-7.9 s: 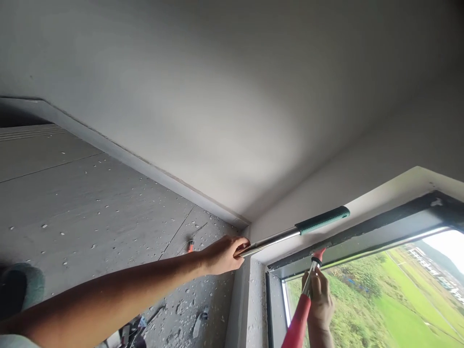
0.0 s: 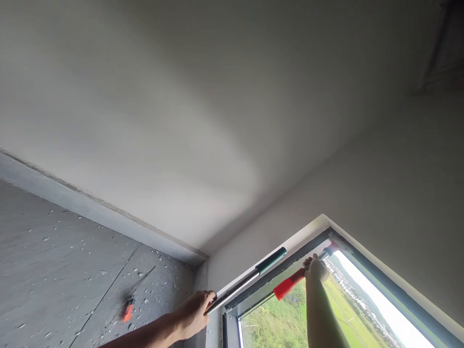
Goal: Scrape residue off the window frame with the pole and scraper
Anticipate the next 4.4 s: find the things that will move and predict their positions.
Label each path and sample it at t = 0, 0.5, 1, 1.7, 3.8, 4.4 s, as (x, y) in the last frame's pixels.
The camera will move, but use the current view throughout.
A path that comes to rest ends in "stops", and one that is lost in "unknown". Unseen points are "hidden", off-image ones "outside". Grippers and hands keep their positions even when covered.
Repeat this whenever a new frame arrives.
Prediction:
red-handled scraper: hidden hidden (305, 278) (305, 277) (296, 273) (295, 272)

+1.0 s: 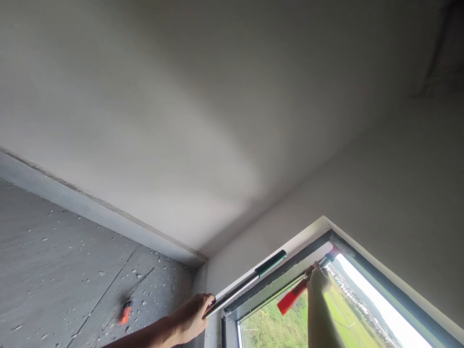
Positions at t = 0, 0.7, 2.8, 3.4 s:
red-handled scraper: (305, 281) (305, 280) (296, 276) (295, 275)

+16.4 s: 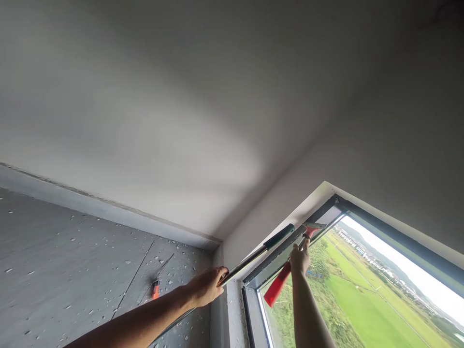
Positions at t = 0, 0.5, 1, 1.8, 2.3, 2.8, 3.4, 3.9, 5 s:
red-handled scraper: (290, 264) (292, 260) (294, 257) (285, 264) (279, 269) (285, 278) (293, 290) (280, 306) hidden

